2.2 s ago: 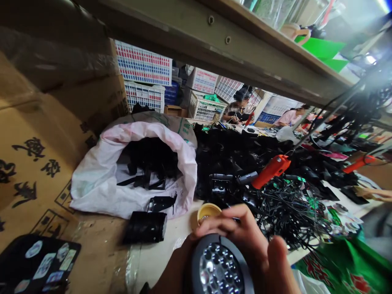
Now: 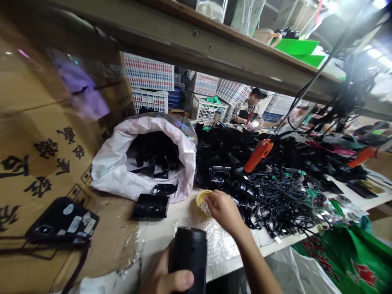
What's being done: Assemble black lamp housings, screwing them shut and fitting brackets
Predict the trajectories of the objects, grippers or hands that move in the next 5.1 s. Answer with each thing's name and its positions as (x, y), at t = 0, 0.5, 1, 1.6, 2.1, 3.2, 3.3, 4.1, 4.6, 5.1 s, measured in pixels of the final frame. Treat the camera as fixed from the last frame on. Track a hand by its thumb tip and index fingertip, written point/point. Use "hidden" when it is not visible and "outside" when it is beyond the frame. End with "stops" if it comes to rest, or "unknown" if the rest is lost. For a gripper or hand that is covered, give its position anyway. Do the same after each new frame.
black cylindrical lamp housing: (189, 260) (178, 279) (187, 278) (188, 285) (187, 288) (180, 276) (180, 278) (178, 281) (176, 280) (173, 284)
left hand: (186, 277)/(193, 240) (173, 269)/(166, 236) (183, 272)/(176, 234) (188, 276)/(177, 236) (188, 283)/(178, 238) (169, 275)/(169, 232) (171, 274)/(171, 233) (169, 272)/(171, 235) (165, 273)/(168, 235) (160, 277)/(178, 242)
right hand: (204, 200)/(204, 208) (204, 205)/(208, 207) (205, 210)/(205, 210) (203, 249)/(198, 250) (191, 261)/(191, 265) (203, 203)/(207, 205) (206, 201)/(208, 204) (212, 205)/(213, 208) (190, 246)/(193, 251) (197, 216)/(198, 219)

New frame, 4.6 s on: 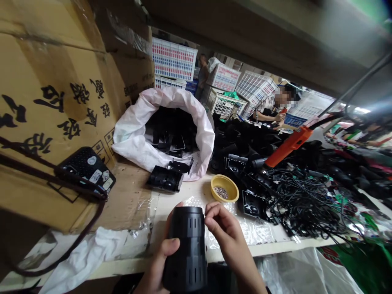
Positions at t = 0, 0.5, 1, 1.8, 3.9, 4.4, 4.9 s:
black cylindrical lamp housing: (186, 247) (183, 250) (186, 243) (186, 237) hidden hidden hidden
left hand: (178, 235)/(179, 207) (173, 238)/(189, 214) (177, 232)/(174, 209) (185, 229)/(180, 209) unknown
right hand: (206, 216)/(207, 224) (212, 193)/(211, 198) (213, 186)/(218, 190) (187, 260)/(194, 264) (225, 186)/(220, 185) unknown

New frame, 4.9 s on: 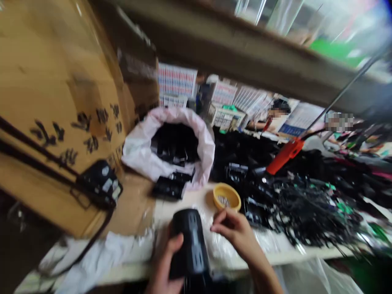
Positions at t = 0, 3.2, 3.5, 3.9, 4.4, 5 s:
orange electric screwdriver: (285, 156) (235, 187) (262, 185) (268, 219) (239, 212) (246, 197)
right hand: (210, 231)/(217, 231) (196, 220)/(208, 211) (230, 202)/(231, 187) (229, 237)/(230, 222) (195, 237)/(203, 229) (214, 223)/(212, 201)

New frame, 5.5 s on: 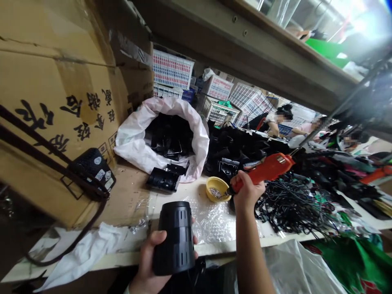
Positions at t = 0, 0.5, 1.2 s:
orange electric screwdriver: (265, 171) (271, 183) (248, 180)
left hand: (168, 230)/(184, 223) (168, 235)/(187, 221) (169, 232)/(191, 228)
right hand: (239, 169)/(247, 170) (230, 180)/(236, 177) (207, 204)/(215, 200)

